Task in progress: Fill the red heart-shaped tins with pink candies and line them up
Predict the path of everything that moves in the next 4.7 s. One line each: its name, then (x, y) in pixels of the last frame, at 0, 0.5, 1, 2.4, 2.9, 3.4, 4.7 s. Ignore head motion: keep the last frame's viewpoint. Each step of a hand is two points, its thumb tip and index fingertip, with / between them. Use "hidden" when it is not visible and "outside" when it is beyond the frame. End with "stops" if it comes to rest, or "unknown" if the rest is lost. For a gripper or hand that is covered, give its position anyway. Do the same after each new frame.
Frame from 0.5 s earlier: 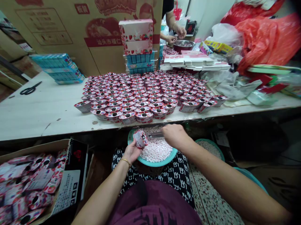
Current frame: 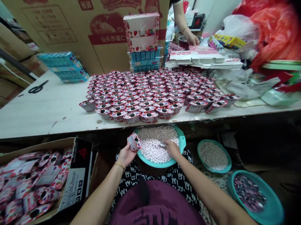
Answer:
narrow metal scoop: (162, 145) (156, 138) (153, 137) (167, 145) hidden hidden hidden
stack of flat pink and white cartons: (203, 59) (203, 59) (203, 59) (203, 59) (203, 59) (203, 59) (228, 48)
red strawberry-print tin: (134, 142) (143, 141) (144, 141) (87, 111) (81, 110) hidden hidden
left hand: (130, 142)/(134, 138) (140, 139)/(145, 137) (139, 140)/(143, 139) (70, 109)/(80, 109) unknown
right hand: (165, 144)/(163, 143) (170, 138)/(165, 139) (162, 136)/(161, 138) (174, 145)/(170, 147) unknown

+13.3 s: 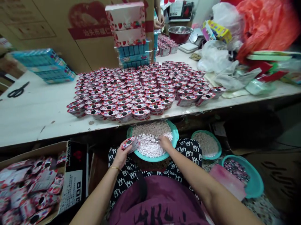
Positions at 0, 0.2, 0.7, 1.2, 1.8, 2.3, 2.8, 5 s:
red strawberry-print tin: (130, 144) (131, 144) (132, 140) (145, 139) (138, 138) (142, 138) (142, 138) (77, 116)
left hand: (131, 146)/(129, 139) (133, 145)/(130, 139) (135, 143)/(133, 135) (146, 143)/(146, 135) (139, 139)/(137, 133) (143, 142)/(143, 135) (141, 142)/(143, 134) (19, 184)/(32, 177)
right hand: (160, 140)/(158, 141) (157, 140)/(155, 141) (162, 139)/(159, 138) (161, 136)/(161, 136) (158, 142)/(155, 141) (164, 135)/(161, 136) (169, 135)/(166, 136) (159, 140)/(156, 139)

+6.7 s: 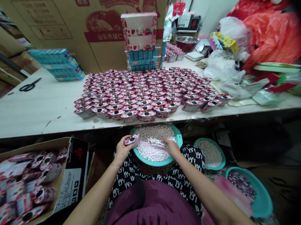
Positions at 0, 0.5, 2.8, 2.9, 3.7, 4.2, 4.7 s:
narrow metal scoop: (159, 144) (158, 140) (157, 143) (157, 143) (163, 136) (159, 141) (162, 145)
red strawberry-print tin: (132, 140) (148, 140) (86, 117) stops
red strawberry-print tin: hidden hidden (41, 183) (31, 178) (144, 141) (149, 143) (137, 139)
left hand: (135, 144)/(132, 137) (146, 145)/(148, 137) (43, 182)/(38, 184) (27, 181)/(27, 180) (144, 142)/(139, 135) (146, 140)/(146, 139) (136, 138)/(132, 137)
right hand: (165, 143)/(163, 143) (169, 140)/(165, 141) (164, 146)/(162, 145) (164, 146)/(162, 145) (174, 139)/(170, 137) (169, 142)/(166, 144) (168, 144)/(165, 144)

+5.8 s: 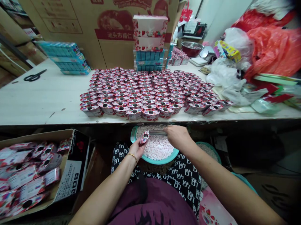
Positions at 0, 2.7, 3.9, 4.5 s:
narrow metal scoop: (158, 133) (157, 144) (164, 136) (164, 142)
red strawberry-print tin: (144, 137) (72, 103) stops
red strawberry-print tin: hidden (48, 156) (149, 137) (140, 134)
left hand: (142, 138)/(142, 136) (42, 156)/(42, 149) (145, 136)/(146, 135) (139, 136)/(139, 134)
right hand: (170, 134)/(167, 135) (160, 144)/(156, 146) (175, 139)/(170, 139) (174, 141)/(170, 141)

